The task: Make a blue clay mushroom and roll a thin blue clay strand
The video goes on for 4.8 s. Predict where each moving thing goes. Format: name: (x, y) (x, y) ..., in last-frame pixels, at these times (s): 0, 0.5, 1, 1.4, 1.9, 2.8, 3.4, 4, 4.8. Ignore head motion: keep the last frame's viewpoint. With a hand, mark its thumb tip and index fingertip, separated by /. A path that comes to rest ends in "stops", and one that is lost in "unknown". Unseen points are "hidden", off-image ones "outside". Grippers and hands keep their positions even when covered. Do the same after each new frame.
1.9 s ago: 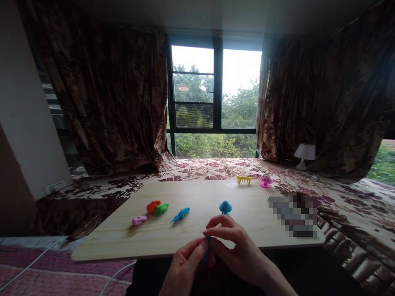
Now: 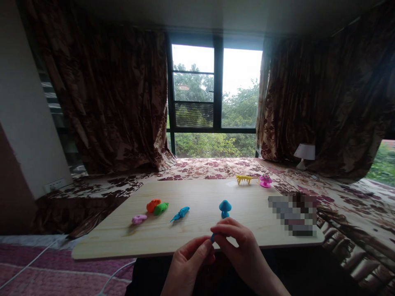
left hand: (210, 242)/(211, 238) (211, 242)/(213, 236) (209, 237)/(214, 235) (210, 242)/(212, 237) (211, 242)/(211, 236) (209, 238)/(209, 235) (214, 236)/(218, 233) (193, 249)/(195, 232) (196, 252)/(195, 232)
right hand: (216, 239)/(211, 233) (219, 239)/(207, 230) (220, 238)/(211, 224) (216, 241)/(211, 236) (219, 240)/(212, 231) (222, 241)/(217, 231) (231, 237)/(219, 227) (205, 257)/(208, 231) (199, 258)/(205, 229)

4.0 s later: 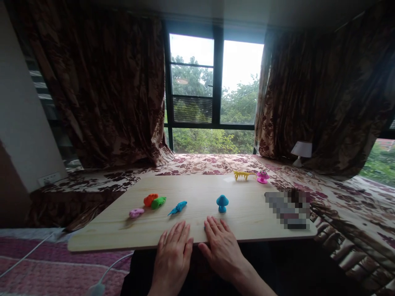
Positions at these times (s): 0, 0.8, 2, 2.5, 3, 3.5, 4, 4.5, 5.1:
thin blue clay strand: hidden hidden (211, 230) (212, 230) (212, 231) (211, 230) (205, 228) (203, 229) (201, 231)
left hand: (191, 241)/(192, 226) (194, 245)/(193, 225) (195, 243)/(196, 224) (207, 244)/(209, 227) (210, 245)/(210, 228) (205, 247)/(209, 231) (186, 244)/(187, 226) stops
right hand: (202, 249)/(206, 224) (197, 250)/(203, 222) (203, 264)/(205, 227) (219, 250)/(216, 228) (216, 256)/(216, 229) (216, 257)/(212, 229) (208, 253)/(206, 224) (210, 255)/(203, 223) (200, 263)/(200, 228)

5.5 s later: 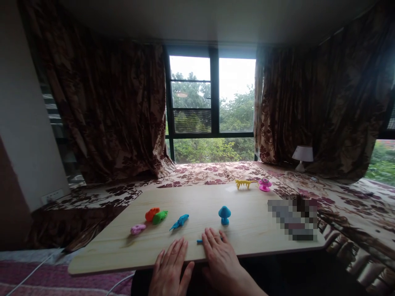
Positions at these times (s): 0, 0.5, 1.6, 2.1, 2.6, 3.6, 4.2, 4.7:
thin blue clay strand: (206, 242) (207, 242) (202, 246) (207, 241) (207, 241) (207, 241) (208, 242) (214, 246)
left hand: (188, 265)/(189, 242) (188, 266)/(189, 243) (189, 266)/(189, 243) (203, 261)/(202, 236) (207, 262)/(206, 238) (204, 268)/(206, 240) (201, 276)/(206, 244) (212, 280)/(217, 245)
right hand: (199, 272)/(201, 236) (199, 274)/(199, 237) (202, 282)/(195, 244) (225, 267)/(213, 235) (218, 274)/(209, 237) (220, 274)/(210, 239) (224, 283)/(211, 246) (230, 285)/(216, 248)

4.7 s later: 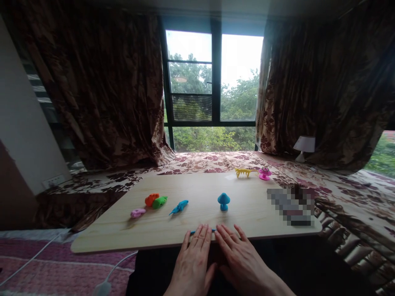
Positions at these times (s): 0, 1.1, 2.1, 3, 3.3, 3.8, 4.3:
left hand: (210, 260)/(215, 230) (209, 247)/(213, 222) (211, 250)/(215, 224) (209, 247)/(214, 223) (211, 250)/(218, 225) (207, 249)/(212, 225) (205, 245)/(210, 223)
right hand: (227, 266)/(214, 232) (227, 248)/(217, 221) (231, 246)/(221, 222) (229, 244)/(220, 221) (229, 248)/(218, 225) (232, 249)/(219, 225) (229, 247)/(220, 223)

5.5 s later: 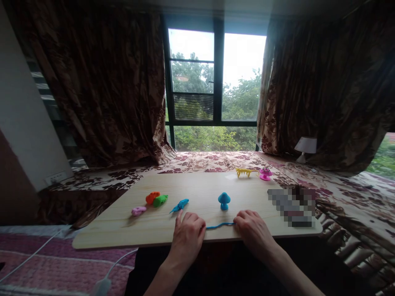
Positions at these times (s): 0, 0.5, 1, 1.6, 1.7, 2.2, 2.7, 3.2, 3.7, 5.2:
thin blue clay strand: (214, 227) (204, 231) (205, 230) (202, 225) (201, 231) (197, 231) (196, 232) (196, 228) (193, 234) (196, 231)
left hand: (202, 225)/(206, 229) (197, 237)/(202, 227) (201, 250)/(200, 226) (195, 248)/(199, 225) (194, 249)/(198, 225) (191, 249)/(195, 227) (188, 250)/(192, 228) stops
right hand: (241, 222)/(236, 226) (211, 245)/(205, 228) (211, 252)/(206, 227) (210, 247)/(206, 224) (210, 250)/(206, 226) (202, 249)/(198, 227) (199, 246)/(197, 227) (197, 246)/(194, 229) (197, 248)/(195, 230) (204, 247)/(200, 224)

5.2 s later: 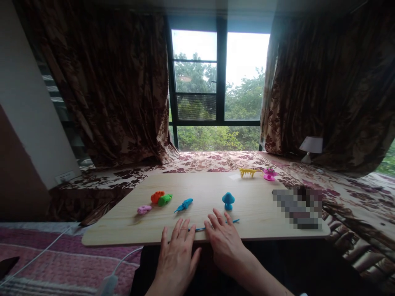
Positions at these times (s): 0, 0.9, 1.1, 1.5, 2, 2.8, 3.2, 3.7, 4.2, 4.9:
thin blue clay strand: (202, 229) (206, 228) (206, 222) (206, 223) (207, 230) (210, 231) (208, 230) (204, 232) (201, 226) (202, 229)
left hand: (194, 244)/(197, 225) (201, 247)/(207, 225) (204, 241)/(206, 222) (201, 242)/(204, 222) (191, 242)/(195, 224) (207, 250)/(210, 228) (198, 245)/(201, 223) (187, 249)/(194, 228) (187, 247)/(194, 226) (185, 239)/(190, 225)
right hand: (209, 244)/(205, 221) (213, 244)/(208, 226) (212, 238)/(208, 222) (214, 239)/(209, 223) (228, 241)/(217, 224) (223, 245)/(215, 228) (226, 242)/(217, 224) (213, 246)/(206, 231) (213, 243)/(206, 228) (211, 238)/(206, 223)

